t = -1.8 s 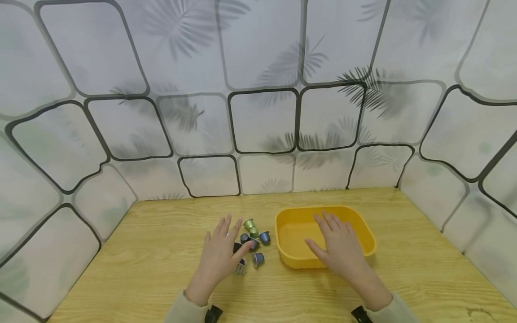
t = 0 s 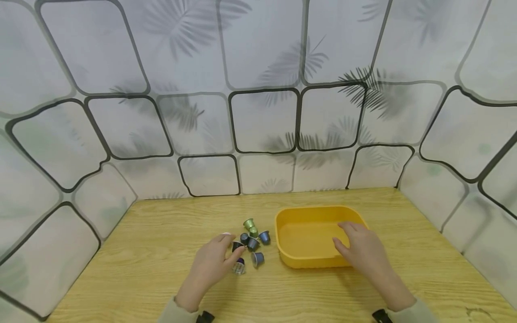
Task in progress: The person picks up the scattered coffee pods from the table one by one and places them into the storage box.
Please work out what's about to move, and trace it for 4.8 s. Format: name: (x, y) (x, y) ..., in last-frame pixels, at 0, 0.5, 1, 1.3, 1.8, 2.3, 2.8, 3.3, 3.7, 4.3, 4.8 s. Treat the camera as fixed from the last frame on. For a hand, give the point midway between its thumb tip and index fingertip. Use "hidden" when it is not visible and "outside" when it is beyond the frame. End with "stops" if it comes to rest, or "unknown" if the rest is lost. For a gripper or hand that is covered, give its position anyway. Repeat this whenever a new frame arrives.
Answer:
red coffee pod: hidden hidden hidden hidden (218, 250) (218, 250) (218, 250) (218, 250) (219, 252) (218, 258) (217, 263)
left hand: (240, 243) (239, 243) (238, 242) (238, 241) (233, 241) (226, 247) (220, 246) (221, 249) (222, 249) (222, 257) (220, 263)
right hand: (335, 233) (343, 227) (352, 221) (354, 222) (358, 221) (360, 221) (362, 222) (363, 224) (362, 225) stops

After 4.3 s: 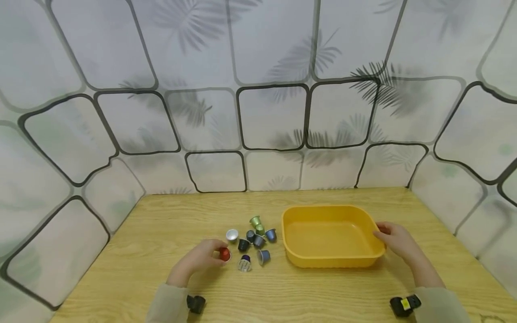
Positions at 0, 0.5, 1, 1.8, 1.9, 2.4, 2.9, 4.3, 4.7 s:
red coffee pod: (225, 255) (223, 260) (223, 261) (224, 253) (225, 252) (232, 247) (238, 238) (273, 224) (283, 227)
left hand: (228, 254) (226, 260) (225, 261) (227, 253) (228, 251) (235, 246) (240, 239) (273, 223) (284, 226)

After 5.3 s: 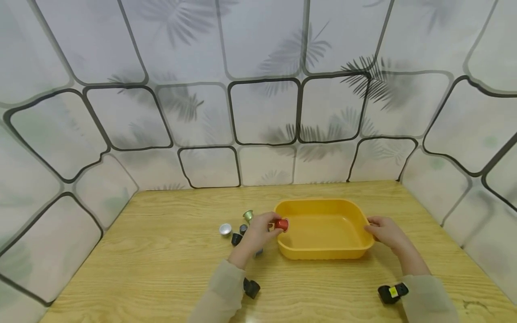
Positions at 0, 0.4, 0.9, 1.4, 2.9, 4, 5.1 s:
red coffee pod: (281, 224) (284, 226) (289, 230) (292, 232) (322, 229) (342, 238) (348, 242)
left hand: (283, 224) (286, 226) (290, 230) (293, 233) (323, 229) (343, 237) (348, 241)

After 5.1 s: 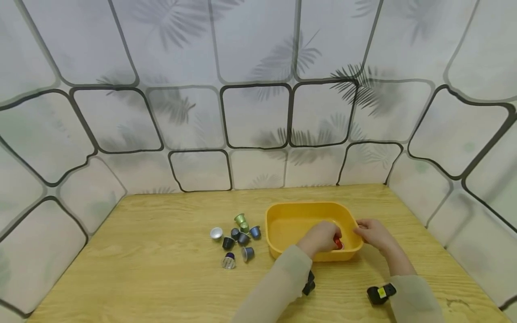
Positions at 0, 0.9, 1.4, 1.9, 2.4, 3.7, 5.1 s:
left hand: (338, 243) (338, 243) (338, 243) (339, 242) (339, 239) (302, 230) (244, 240)

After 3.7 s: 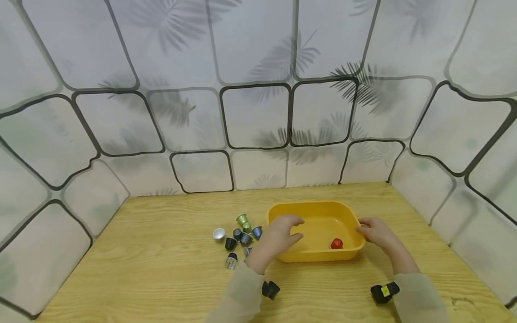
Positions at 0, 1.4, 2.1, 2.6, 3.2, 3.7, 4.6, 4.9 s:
left hand: (304, 229) (246, 240) (242, 246) (240, 253) (238, 256) (235, 259) stops

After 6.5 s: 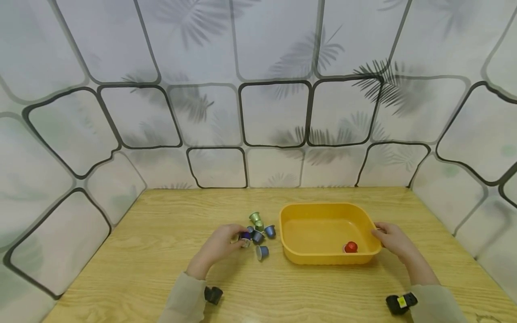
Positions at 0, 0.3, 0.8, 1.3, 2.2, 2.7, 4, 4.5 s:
dark indigo coffee pod with foil lid: (245, 239) (246, 236) (245, 235) (247, 233) (274, 225) (296, 221) (326, 230) (328, 235)
left hand: (247, 236) (247, 235) (248, 234) (250, 231) (277, 223) (298, 220) (329, 228) (330, 233)

